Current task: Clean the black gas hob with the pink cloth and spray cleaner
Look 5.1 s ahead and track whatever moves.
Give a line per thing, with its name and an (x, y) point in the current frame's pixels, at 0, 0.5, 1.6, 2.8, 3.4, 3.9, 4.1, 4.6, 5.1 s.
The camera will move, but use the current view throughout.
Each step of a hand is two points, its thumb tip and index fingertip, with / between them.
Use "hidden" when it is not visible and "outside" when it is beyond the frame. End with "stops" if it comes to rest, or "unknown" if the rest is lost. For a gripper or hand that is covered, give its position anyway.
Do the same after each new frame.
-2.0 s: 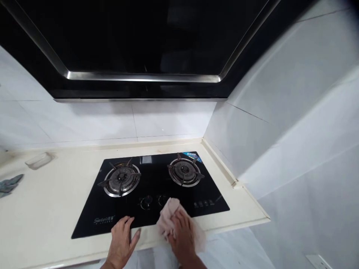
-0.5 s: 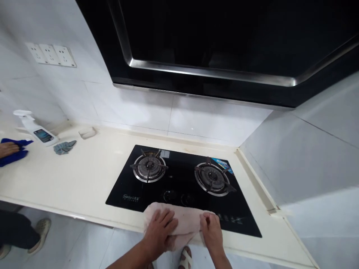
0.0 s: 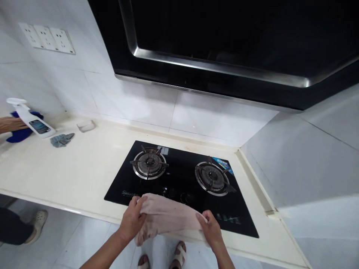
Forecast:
pink cloth: (167, 215) (171, 218) (166, 219) (166, 218) (165, 218) (166, 219) (164, 219) (170, 220) (168, 225)
left hand: (139, 212)/(148, 197) (132, 201)/(132, 192) stops
right hand: (198, 213)/(203, 221) (216, 209)/(216, 211) (193, 193)/(192, 192) (194, 195)/(192, 192) (193, 193)/(191, 190) (194, 193)/(192, 191) (189, 194)/(187, 191) (211, 212)/(210, 211) (208, 207)/(197, 205)

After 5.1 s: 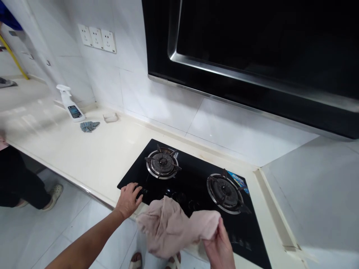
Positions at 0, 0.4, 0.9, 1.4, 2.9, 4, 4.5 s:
pink cloth: (174, 226) (167, 220) (168, 222) (167, 220) (125, 177) (133, 148) (110, 174)
left hand: (141, 194)/(142, 188) (141, 194)/(142, 189) (141, 195)/(142, 189) (141, 195)/(142, 188) (123, 175)/(128, 168) (137, 147)/(139, 143) (120, 188)/(119, 185)
right hand: (218, 219)/(207, 214) (183, 196)/(183, 194) (188, 197)/(185, 197) (187, 196)/(185, 198) (130, 175)/(135, 170) (138, 195)/(144, 185) (138, 194)/(145, 185)

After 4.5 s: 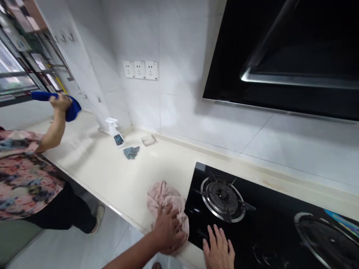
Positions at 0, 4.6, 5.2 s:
pink cloth: (167, 211) (198, 164) (188, 212)
left hand: (185, 233)/(181, 228) (206, 169)/(208, 165) (195, 247)/(201, 232)

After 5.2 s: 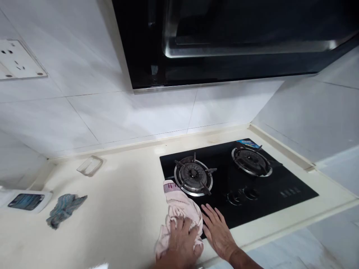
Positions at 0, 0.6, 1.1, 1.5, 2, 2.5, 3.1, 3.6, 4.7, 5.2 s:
pink cloth: (179, 218) (175, 222) (212, 231) (208, 236) (224, 221) (231, 173) (221, 201) (214, 215) (221, 212) (214, 198)
black burner grate: (194, 176) (194, 176) (194, 176) (194, 176) (194, 176) (194, 176) (194, 176) (194, 176) (194, 175) (178, 162)
left hand: (202, 248)/(198, 228) (174, 242)/(168, 215) (145, 229)/(140, 212) (147, 229)/(142, 211) (208, 228)/(207, 209) (206, 227)/(205, 212) (219, 235)/(206, 212) (194, 231)/(198, 214) (186, 183)/(180, 190) (174, 173)/(177, 178)
right hand: (205, 225)/(197, 212) (181, 214)/(174, 203) (229, 222)/(227, 210) (209, 250)/(207, 217) (222, 219)/(215, 200) (227, 172)/(229, 163) (215, 209)/(214, 196) (207, 232)/(201, 207) (216, 221)/(212, 208) (204, 194)/(204, 186)

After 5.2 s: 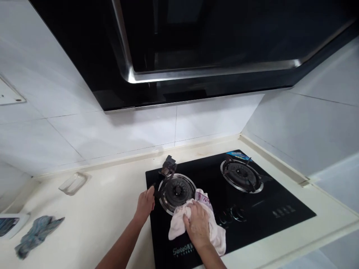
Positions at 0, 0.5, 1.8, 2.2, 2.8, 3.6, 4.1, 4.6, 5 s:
pink cloth: (197, 221) (201, 190) (167, 203) (201, 198) (196, 192) (159, 189) (162, 214) (199, 230) (203, 233)
black burner grate: (160, 179) (138, 205) (131, 225) (131, 225) (132, 224) (133, 225) (130, 232) stops
left hand: (153, 193)/(157, 198) (126, 220)/(124, 244) (109, 239)/outside unknown
right hand: (188, 216)/(188, 206) (196, 185)/(197, 178) (157, 225)/(155, 216) (192, 197)/(192, 195) (190, 182)/(190, 182) (147, 189)/(148, 185) (159, 208)/(156, 202) (197, 204)/(195, 199) (193, 206)/(191, 202)

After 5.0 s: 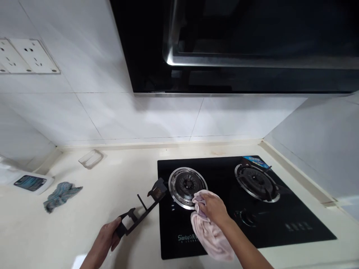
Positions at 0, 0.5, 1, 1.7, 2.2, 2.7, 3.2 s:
pink cloth: (209, 226) (212, 206) (199, 176) (176, 192) (191, 201) (178, 208) (166, 176)
black burner grate: (143, 208) (143, 208) (143, 208) (142, 209) (141, 209) (143, 208) (134, 196)
left hand: (122, 216)/(114, 240) (123, 218)/(113, 241) (121, 216)/(113, 241) (122, 216)/(113, 240) (123, 217)/(112, 242) (124, 218)/(116, 240) (114, 212)/(103, 242)
right hand: (201, 200)/(199, 196) (201, 177)/(197, 177) (175, 174)/(174, 175) (195, 212)/(188, 208) (210, 193)/(205, 195) (176, 216)/(183, 204) (162, 176)/(166, 169)

